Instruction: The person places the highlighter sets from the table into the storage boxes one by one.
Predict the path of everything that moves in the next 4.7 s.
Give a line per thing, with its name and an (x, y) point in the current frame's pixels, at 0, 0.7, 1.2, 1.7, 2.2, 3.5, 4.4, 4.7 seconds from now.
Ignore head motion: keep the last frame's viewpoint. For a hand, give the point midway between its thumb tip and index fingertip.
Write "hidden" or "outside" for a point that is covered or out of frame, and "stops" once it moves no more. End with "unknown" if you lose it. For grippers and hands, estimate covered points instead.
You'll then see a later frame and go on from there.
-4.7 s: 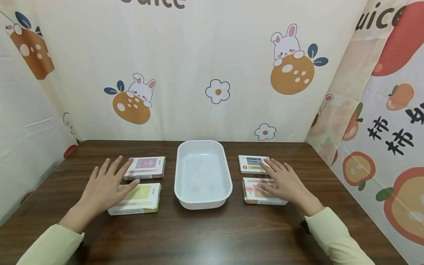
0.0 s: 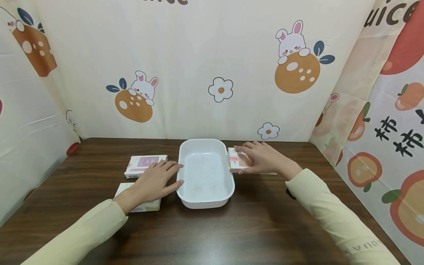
brown and white highlighter box: (248, 160) (226, 154) (213, 151) (207, 151) (205, 158) (204, 161) stops
right hand: (238, 161) (216, 155) (202, 153) (196, 153) (194, 159) (193, 162) (194, 162) (196, 160)

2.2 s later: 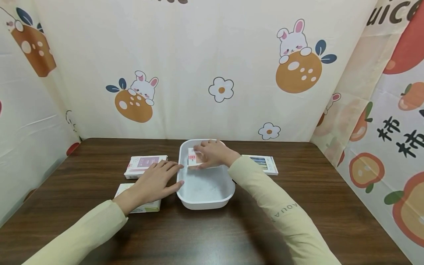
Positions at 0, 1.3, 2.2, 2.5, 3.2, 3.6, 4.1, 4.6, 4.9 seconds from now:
right hand: (195, 160) (193, 162) (194, 163) (196, 160) (206, 156) (217, 156) (229, 155) (243, 158) (248, 161)

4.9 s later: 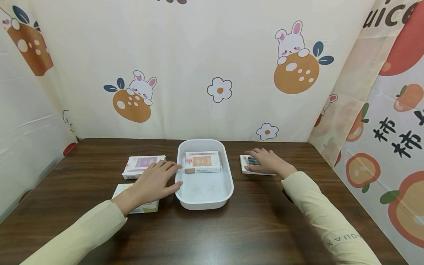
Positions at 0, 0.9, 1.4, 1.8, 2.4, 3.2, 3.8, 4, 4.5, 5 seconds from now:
multicolor highlighter box: (258, 165) (258, 165) (258, 165) (257, 164) (254, 157) (245, 152) (234, 154) (230, 154) (217, 155) (210, 155)
right hand: (246, 161) (250, 165) (251, 165) (250, 163) (247, 156) (239, 152) (227, 155) (223, 155) (210, 157) (202, 156)

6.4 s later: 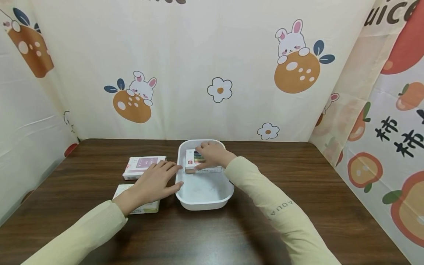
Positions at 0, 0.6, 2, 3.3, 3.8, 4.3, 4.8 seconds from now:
left hand: (181, 177) (181, 177) (181, 177) (181, 177) (176, 174) (161, 179) (152, 190)
right hand: (195, 160) (195, 160) (216, 152) (224, 170) (225, 170) unknown

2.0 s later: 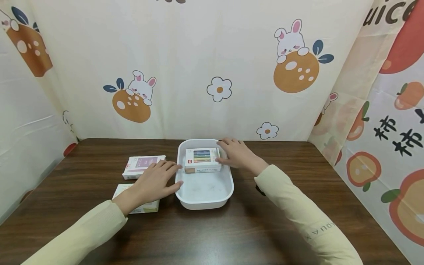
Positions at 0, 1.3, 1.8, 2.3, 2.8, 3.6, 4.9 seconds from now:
left hand: (181, 177) (181, 176) (175, 174) (160, 178) (151, 189) (150, 198) (150, 191)
right hand: (216, 152) (224, 169) (225, 170) unknown

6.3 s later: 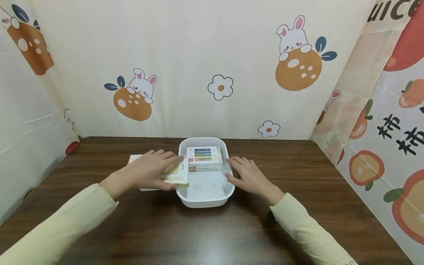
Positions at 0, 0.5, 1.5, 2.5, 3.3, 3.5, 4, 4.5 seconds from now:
yellow and white highlighter box: (165, 174) (183, 172) (203, 168) (203, 180) stops
left hand: (179, 174) (197, 172) (216, 170) (217, 180) (218, 182) (218, 182) (217, 181) (211, 172)

